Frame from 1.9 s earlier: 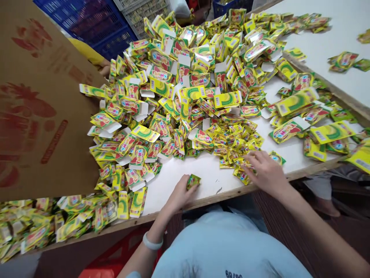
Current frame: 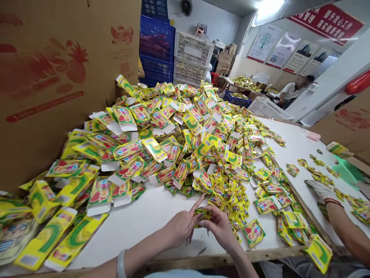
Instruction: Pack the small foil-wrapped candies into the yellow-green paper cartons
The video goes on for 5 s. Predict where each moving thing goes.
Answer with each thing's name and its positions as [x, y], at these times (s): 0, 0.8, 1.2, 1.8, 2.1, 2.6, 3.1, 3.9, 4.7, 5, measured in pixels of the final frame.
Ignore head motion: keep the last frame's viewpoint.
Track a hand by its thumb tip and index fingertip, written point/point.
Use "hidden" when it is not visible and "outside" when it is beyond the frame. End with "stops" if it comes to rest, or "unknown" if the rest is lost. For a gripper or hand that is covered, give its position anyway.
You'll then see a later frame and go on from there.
bunch of foil-wrapped candies: [203, 214] [217, 216] [205, 225] [207, 219] [202, 227] hidden hidden hidden hidden hidden
yellow-green paper carton: hidden [197, 186] [184, 206] [189, 230] [190, 236] [201, 240] hidden hidden hidden hidden
bunch of foil-wrapped candies: hidden hidden hidden hidden hidden hidden hidden [196, 210] [200, 210] [205, 214]
yellow-green paper carton: [182, 173] [182, 173] [182, 173] [182, 173] [182, 173] [182, 173] [182, 173] [182, 173] [182, 173] [183, 186]
left hand: [203, 216]/[204, 200] [197, 190]/[206, 182] [198, 216]/[197, 193] [205, 248]/[198, 241] [197, 255]/[200, 244] [207, 266]/[210, 237] [185, 189]/[188, 188] [188, 216]/[194, 219] [193, 211]/[193, 205] [179, 195]/[179, 178]
right hand: [200, 223]/[201, 210] [214, 220]/[211, 211] [205, 225]/[204, 222] [200, 222]/[196, 219] [204, 234]/[199, 230] [208, 244]/[202, 244] unknown

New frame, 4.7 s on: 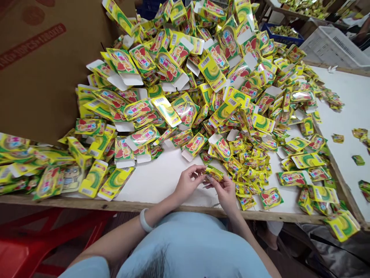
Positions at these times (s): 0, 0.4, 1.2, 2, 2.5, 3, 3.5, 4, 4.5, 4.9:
bunch of foil-wrapped candies: [214, 173] [219, 177] [229, 173] [217, 187] hidden hidden hidden hidden hidden hidden
yellow-green paper carton: [194, 145] [197, 149] [187, 167] [202, 192] [227, 191] hidden hidden hidden hidden hidden
bunch of foil-wrapped candies: hidden hidden hidden hidden hidden hidden hidden hidden [218, 186] [212, 171]
yellow-green paper carton: [220, 147] [220, 147] [220, 147] [220, 147] [220, 147] [220, 147] [208, 173] [203, 173] [202, 165] hidden
yellow-green paper carton: hidden hidden [215, 163] [215, 163] [215, 163] [215, 163] [220, 189] [218, 164] stops
yellow-green paper carton: hidden hidden hidden hidden hidden [186, 137] [163, 164] [161, 168] stops
yellow-green paper carton: [166, 111] [166, 111] [166, 111] [166, 111] [166, 111] [166, 111] [167, 125] [166, 128] stops
left hand: [207, 173]/[207, 167] [193, 157]/[193, 141] [205, 172]/[210, 168] [217, 214]/[216, 192] [218, 198]/[220, 170] [208, 144]/[211, 134] [190, 168]/[196, 157] [191, 195]/[196, 188] [190, 180]/[194, 179] [200, 171]/[203, 176]
right hand: [210, 177]/[211, 173] [220, 178]/[217, 177] [225, 177]/[224, 179] [219, 194]/[213, 191] [238, 193]/[231, 195] [254, 180]/[268, 164] [230, 178]/[240, 162] [208, 194]/[206, 184] [216, 191]/[212, 186] [223, 171]/[224, 171]

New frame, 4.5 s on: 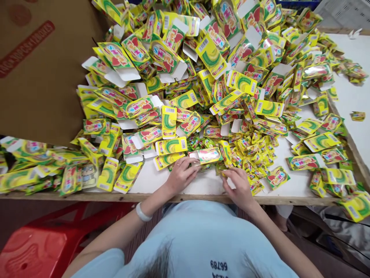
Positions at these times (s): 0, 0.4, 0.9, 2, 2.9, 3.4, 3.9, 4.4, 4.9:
bunch of foil-wrapped candies: [224, 175] [217, 160] [209, 149] [199, 144] [249, 133] [273, 162] [221, 157] [204, 162] hidden
yellow-green paper carton: [207, 155] hidden hidden hidden hidden [213, 141] [208, 164] [201, 163] [210, 183]
left hand: [196, 170]/[200, 169] [205, 161]/[208, 165] [210, 143]/[208, 143] [199, 146]/[196, 144] [210, 148]/[226, 151] [213, 161]/[213, 148] [217, 179]/[213, 176] [210, 176]/[208, 173] [216, 197]/[225, 175]
right hand: [222, 179]/[218, 175] [228, 159]/[230, 159] [212, 149]/[213, 151] [201, 150]/[202, 145] [250, 137]/[245, 132] [266, 170]/[265, 162] [219, 161]/[223, 154] [206, 164]/[201, 163] [210, 190]/[204, 189]

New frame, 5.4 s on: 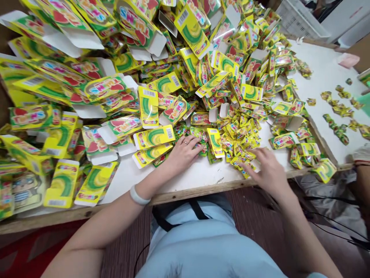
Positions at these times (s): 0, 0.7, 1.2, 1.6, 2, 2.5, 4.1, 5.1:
bunch of foil-wrapped candies: hidden [201, 148] [229, 169] [226, 167] [238, 164] [226, 137] hidden hidden
yellow-green paper carton: [215, 143] [215, 143] [215, 143] [216, 144] [220, 140] [208, 150] hidden hidden
left hand: [196, 154]/[202, 148] [205, 152]/[205, 145] unknown
right hand: [250, 159]/[253, 147] [209, 148]/[210, 149] [228, 175]/[222, 173] [228, 172]/[221, 169] [235, 167]/[234, 167] [225, 141]/[226, 139] unknown

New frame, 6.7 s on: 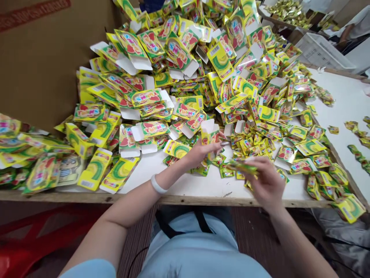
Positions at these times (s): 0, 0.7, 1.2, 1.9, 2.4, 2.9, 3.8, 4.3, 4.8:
bunch of foil-wrapped candies: [243, 168] [237, 161] hidden hidden hidden hidden hidden hidden hidden
yellow-green paper carton: [210, 137] [223, 164] [227, 165] hidden hidden hidden hidden hidden hidden
bunch of foil-wrapped candies: hidden hidden hidden hidden [237, 161] [234, 152] [255, 155] [267, 148] [247, 162]
yellow-green paper carton: [217, 149] [210, 148] [210, 148] [210, 148] [210, 148] [210, 148] [216, 142] [230, 153] [225, 153]
left hand: [227, 142]/[228, 141] [238, 185]/[235, 170] [241, 192]/[232, 183] [230, 173]/[229, 165] [230, 154]/[234, 153] [233, 151]/[234, 149] [214, 153]/[211, 134] [240, 163]/[232, 169] [238, 170]/[242, 149]
right hand: [243, 172]/[239, 166] [245, 160]/[232, 162] [240, 176]/[230, 180] [246, 167]/[245, 167] [249, 162]/[246, 161] [236, 157]/[240, 142] [251, 155]/[255, 153] [264, 153]/[268, 146] [245, 165]/[244, 161]

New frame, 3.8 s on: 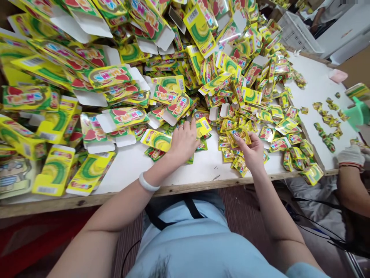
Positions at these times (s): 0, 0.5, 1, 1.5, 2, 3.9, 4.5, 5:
bunch of foil-wrapped candies: [239, 137] [251, 128] [232, 145] [229, 159] [235, 139] hidden hidden hidden
yellow-green paper carton: [201, 128] [215, 137] [210, 138] [218, 152] [215, 151] [216, 159] [213, 156] [218, 149]
left hand: [200, 140]/[195, 121] [225, 147]/[218, 154] [223, 154]/[226, 133] [224, 171]/[228, 170] [229, 176]/[220, 166] unknown
right hand: [235, 138]/[239, 136] [248, 133]/[252, 126] [230, 148]/[229, 144] [228, 162]/[224, 158] [237, 143]/[236, 137] [223, 160]/[222, 164] [226, 157]/[219, 161] [215, 155]/[212, 148]

